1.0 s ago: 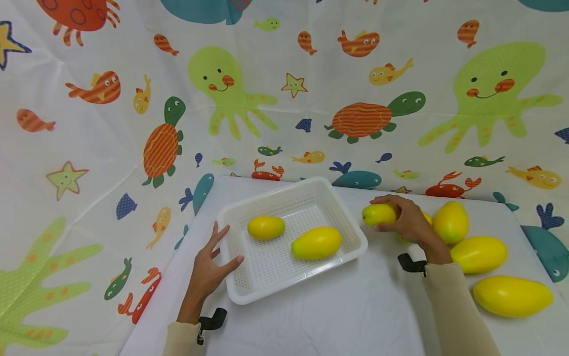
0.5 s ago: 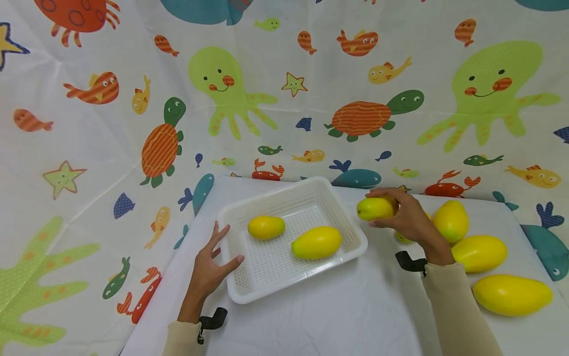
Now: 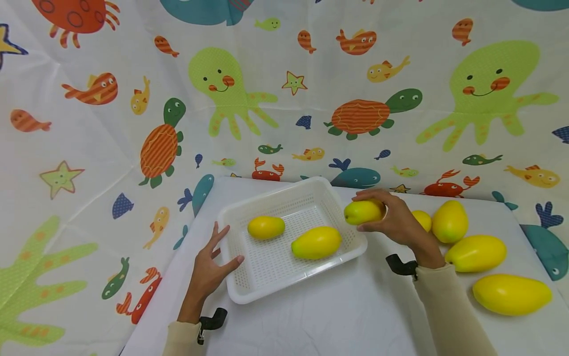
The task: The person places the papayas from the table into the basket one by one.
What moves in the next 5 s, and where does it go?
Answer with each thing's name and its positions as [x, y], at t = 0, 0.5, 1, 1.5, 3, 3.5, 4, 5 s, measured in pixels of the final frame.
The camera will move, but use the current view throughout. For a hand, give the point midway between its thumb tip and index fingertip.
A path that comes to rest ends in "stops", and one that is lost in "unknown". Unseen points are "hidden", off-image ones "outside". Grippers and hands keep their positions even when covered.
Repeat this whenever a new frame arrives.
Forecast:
small yellow-green papaya: [364, 213] [349, 213] [340, 213] [327, 225] [303, 253] [295, 250] [291, 256] [290, 258]
right hand: [352, 212] [337, 215] [330, 216] [316, 227] [290, 259] [284, 255] [278, 260] [278, 262]

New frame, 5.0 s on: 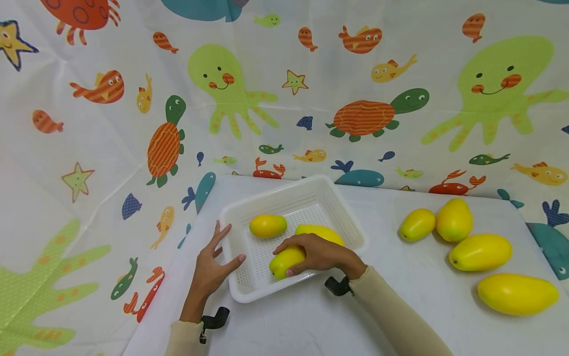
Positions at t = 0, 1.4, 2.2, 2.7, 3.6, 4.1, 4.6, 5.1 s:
small yellow-orange papaya: [417, 224] [417, 224] [417, 224] [417, 224] [417, 224] [417, 224] [414, 223] [401, 224]
right hand: [275, 265] [281, 252] [326, 212] [350, 202] [398, 199] [408, 208] [407, 210] [393, 217]

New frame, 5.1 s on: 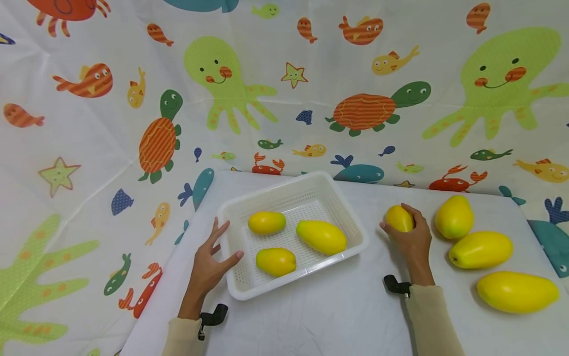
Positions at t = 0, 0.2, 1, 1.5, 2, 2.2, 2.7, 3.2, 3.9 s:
small yellow-orange papaya: [400, 221] [397, 221] [387, 218] [383, 211] [374, 205] [370, 204] [353, 206] [341, 211] [327, 217]
right hand: [392, 213] [390, 214] [379, 211] [374, 204] [365, 198] [360, 198] [341, 203] [328, 209] [314, 217]

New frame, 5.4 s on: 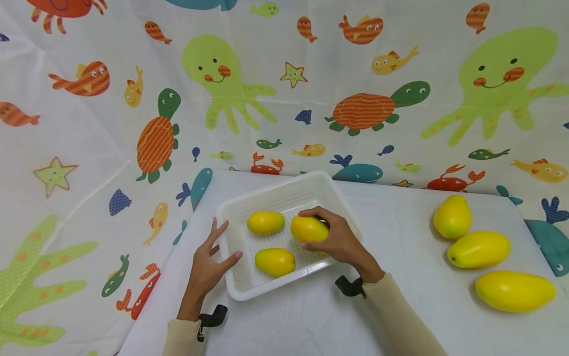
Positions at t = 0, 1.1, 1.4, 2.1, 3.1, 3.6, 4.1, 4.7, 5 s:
small yellow-orange papaya: [309, 229] [301, 244] [301, 246] [302, 247] [303, 252] stops
right hand: [295, 231] [287, 247] [287, 251] [287, 250] [294, 230] [315, 207] [354, 184] [396, 175] [414, 175]

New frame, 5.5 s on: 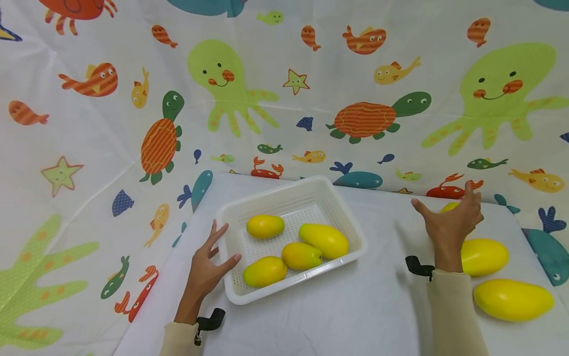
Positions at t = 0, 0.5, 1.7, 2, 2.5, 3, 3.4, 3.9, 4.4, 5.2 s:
tapered yellow papaya: [453, 223] [453, 223] [440, 221] [424, 219] [400, 219] [389, 215] [386, 206] [377, 197] [370, 192] [356, 190]
right hand: [441, 189] [449, 197] [439, 209] [423, 214] [397, 216] [383, 212] [380, 205] [371, 196] [364, 191] [347, 189]

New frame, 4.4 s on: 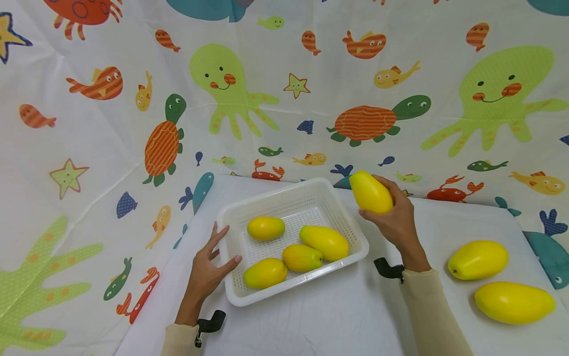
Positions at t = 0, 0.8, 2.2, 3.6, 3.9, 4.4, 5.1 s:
tapered yellow papaya: [371, 193] [357, 191] [326, 194] [313, 201] [310, 204] [307, 208] [305, 209]
right hand: [364, 193] [348, 191] [318, 195] [306, 203] [303, 205] [300, 209] [299, 209]

